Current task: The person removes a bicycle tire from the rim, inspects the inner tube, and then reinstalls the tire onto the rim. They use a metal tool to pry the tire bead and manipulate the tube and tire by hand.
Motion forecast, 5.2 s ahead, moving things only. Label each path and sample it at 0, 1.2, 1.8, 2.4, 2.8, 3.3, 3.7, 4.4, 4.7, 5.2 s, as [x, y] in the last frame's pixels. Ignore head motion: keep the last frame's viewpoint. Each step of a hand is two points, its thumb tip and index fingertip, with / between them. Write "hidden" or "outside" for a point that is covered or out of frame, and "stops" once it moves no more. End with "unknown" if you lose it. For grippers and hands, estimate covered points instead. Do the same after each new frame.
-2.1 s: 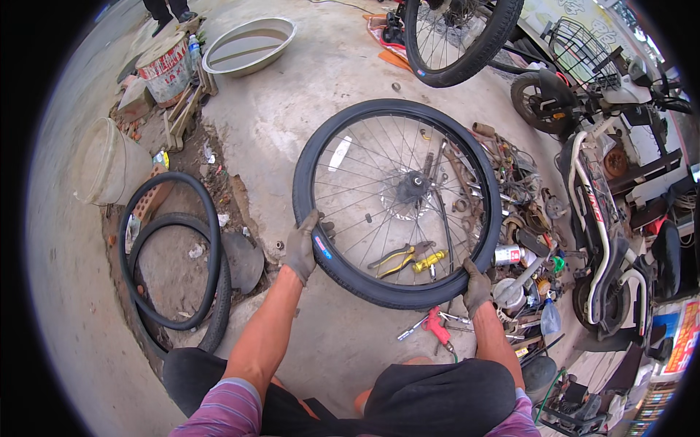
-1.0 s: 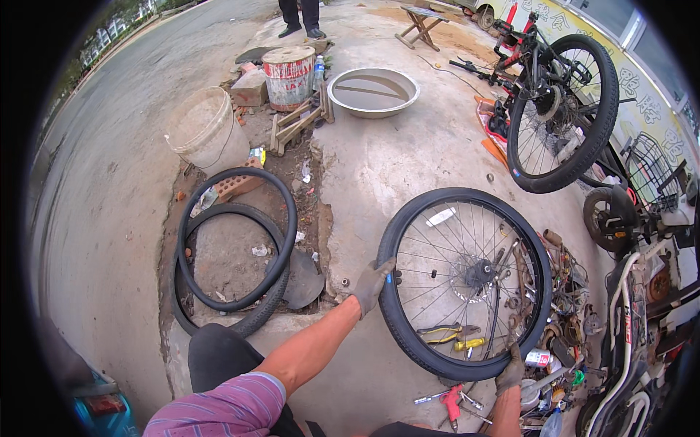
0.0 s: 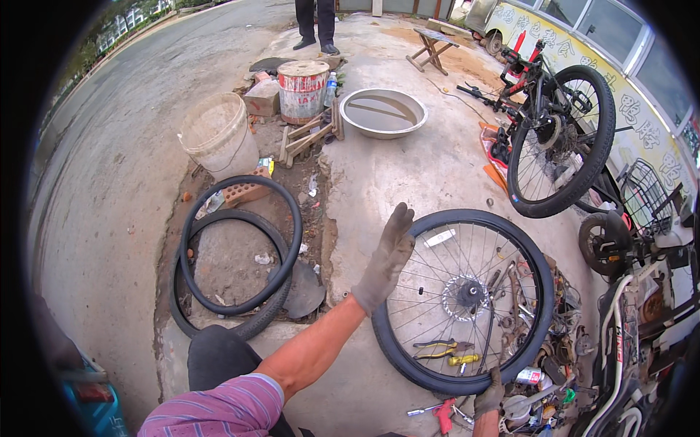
black inner tube with blue stripe: [241, 245] [241, 245] [241, 245] [241, 245] [241, 245] [241, 245] [241, 245] [244, 231] [262, 186] [318, 219]
left hand: [404, 238]/[403, 206] [412, 238]/[410, 211] [374, 270]/[357, 261] [385, 283]/[379, 282] [382, 283]/[383, 287] [388, 287]/[378, 285] [381, 284]/[365, 276] [280, 238]/[274, 234] [263, 125]/[278, 132] [303, 166]/[332, 170]
right hand: [494, 369]/[494, 368] [507, 361]/[508, 360] [481, 377]/[478, 375] [512, 358]/[508, 359] [507, 364]/[503, 363] [504, 364]/[509, 365] [502, 368]/[508, 366] [495, 381]/[492, 390] [453, 352]/[453, 326] [326, 306]/[322, 347]

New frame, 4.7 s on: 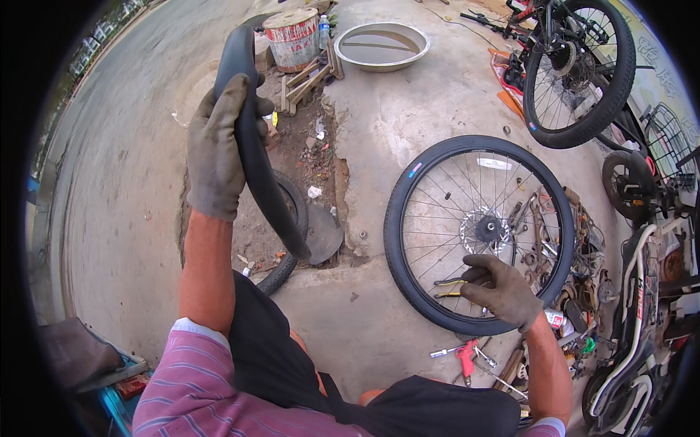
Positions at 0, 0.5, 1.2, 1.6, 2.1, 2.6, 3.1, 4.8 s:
black inner tube with blue stripe: [254, 142] [305, 165] [333, 159] [354, 164] [361, 155] [354, 154] [353, 152] [359, 144]
left hand: [234, 85]/[255, 86] [269, 117]/[307, 112] [298, 115]/[322, 122] [360, 162]/[374, 163] [360, 198]/[369, 203] [363, 188]/[385, 188] [348, 178]/[365, 192] [384, 177]/[383, 179]
right hand: [470, 293]/[472, 264] [337, 251]/[340, 292] [376, 183]/[368, 158] [405, 160]/[397, 145] [373, 176]/[373, 161] [475, 215]/[459, 207] [552, 330]/[545, 319] [484, 377]/[480, 377]

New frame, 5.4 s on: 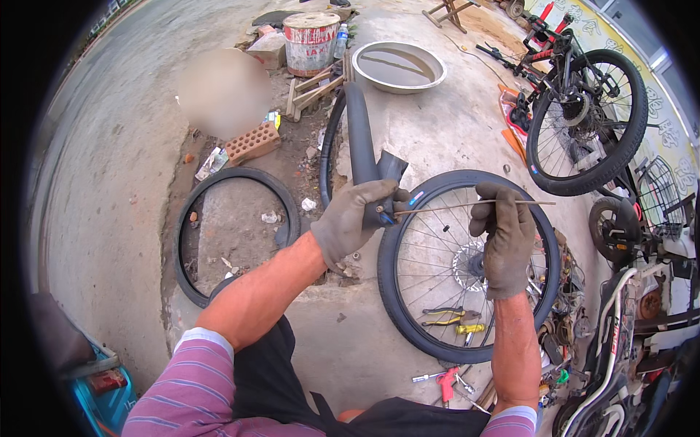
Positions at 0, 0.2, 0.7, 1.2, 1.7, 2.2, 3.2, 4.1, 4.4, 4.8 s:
thin metal rod with hooked end: [477, 203] [475, 217] [469, 213] [476, 203] [489, 217] [493, 245] [488, 243] [483, 239] [483, 240] [470, 240]
left hand: [388, 184]/[398, 187] [388, 186]/[396, 186] [401, 185]/[400, 182] [383, 168]/[391, 172] [402, 190]/[404, 187] [400, 195]/[394, 183] [400, 200]/[395, 190] [404, 190]/[403, 192] [402, 191]/[400, 193] [394, 188]/[389, 191]
right hand: [499, 191]/[472, 194] [442, 204]/[423, 206] [465, 205]/[452, 192] [502, 193]/[473, 191] [440, 208]/[424, 211] [424, 226]/[416, 221] [409, 227]/[407, 220] [410, 227]/[405, 223] [406, 226]/[403, 221] [395, 230]/[396, 223]

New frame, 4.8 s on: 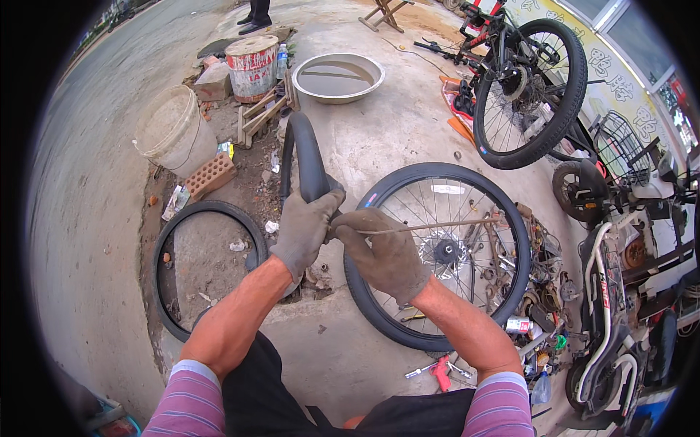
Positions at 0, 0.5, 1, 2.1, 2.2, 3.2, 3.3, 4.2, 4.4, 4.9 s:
black inner tube with blue stripe: [310, 180] [307, 179] [307, 179] [315, 179] [314, 180] [318, 210] [302, 195] [360, 191] [375, 202] [371, 216]
thin metal rod with hooked end: [417, 227] [413, 226] [412, 226] [425, 230] [424, 231] [361, 224] [354, 223] hidden hidden hidden
left hand: [339, 194]/[336, 198] [337, 193]/[334, 193] [335, 193]/[334, 193] [342, 194]/[340, 196] [341, 194]/[339, 196] [325, 218]/[338, 206] [295, 177]/[309, 171] [347, 198]/[356, 201] [377, 247]/[376, 234] [381, 260]/[377, 249]
right hand: [343, 232]/[342, 225] [338, 231]/[337, 224] [337, 233]/[338, 227] [346, 233]/[342, 227] [345, 233]/[342, 227] [384, 178]/[334, 183] [366, 221]/[312, 212] [426, 158]/[413, 161] [406, 160]/[392, 163] [374, 166]/[362, 170]

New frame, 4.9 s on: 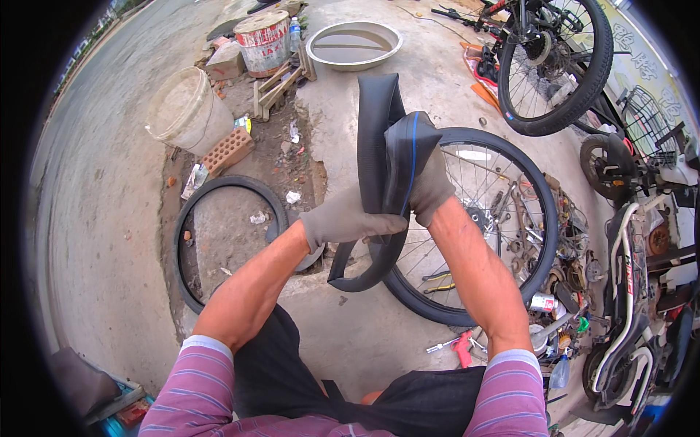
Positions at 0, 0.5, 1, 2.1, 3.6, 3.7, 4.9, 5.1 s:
black inner tube with blue stripe: [392, 180] [396, 193] [359, 153] [333, 138] [341, 136] [341, 136] [343, 139] [297, 133]
thin metal rod with hooked end: hidden hidden [429, 154] [400, 235] [418, 229] [419, 229] [422, 230] [413, 242]
left hand: [402, 227]/[399, 216] [412, 227]/[417, 217] [374, 172]/[374, 162] [347, 148]/[344, 148] [338, 151]/[327, 143] [339, 152]/[328, 143] [341, 154]/[330, 148] [305, 135]/[304, 130]
right hand: [393, 127]/[381, 133] [377, 154]/[384, 143] [431, 148]/[406, 136] [349, 203]/[342, 184] [357, 191]/[350, 179] [357, 191]/[350, 179] [359, 189]/[350, 184] [369, 183]/[358, 172]

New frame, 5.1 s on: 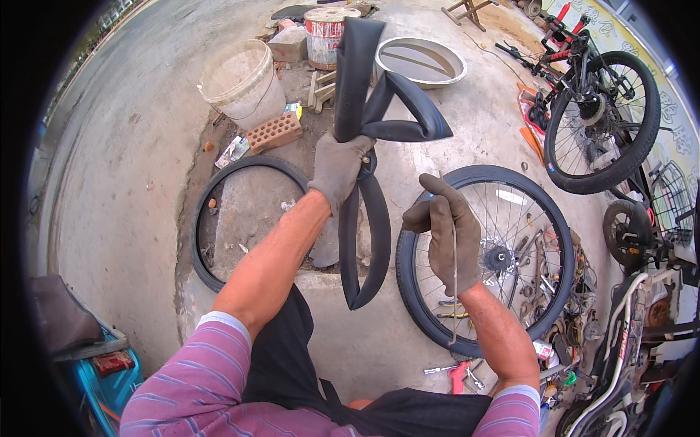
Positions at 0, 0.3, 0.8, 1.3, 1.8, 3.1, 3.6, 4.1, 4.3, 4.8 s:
black inner tube with blue stripe: [363, 137] [339, 151] [341, 143] [413, 167] [419, 183] [429, 160] [435, 177] [403, 131] [400, 125] [422, 137]
thin metal rod with hooked end: [455, 268] [433, 260] [401, 282] [479, 229] [468, 246] [487, 224] [499, 219] [510, 215] [522, 222] [483, 247]
left hand: [371, 140]/[370, 135] [328, 106]/[332, 109] [333, 104]/[348, 110] [416, 171]/[425, 174] [424, 209]/[436, 209] [428, 212]/[435, 197] [437, 235]/[444, 216] [411, 173]/[416, 162] [398, 161]/[399, 150] [408, 171]/[398, 157]
right hand: [430, 205]/[419, 190] [391, 237]/[410, 197] [341, 269]/[344, 247] [451, 186]/[449, 177] [450, 201]/[451, 185] [443, 187]/[435, 181] [431, 198]/[436, 190] [469, 189]/[461, 179] [472, 192]/[453, 183] [416, 217]/[414, 202]

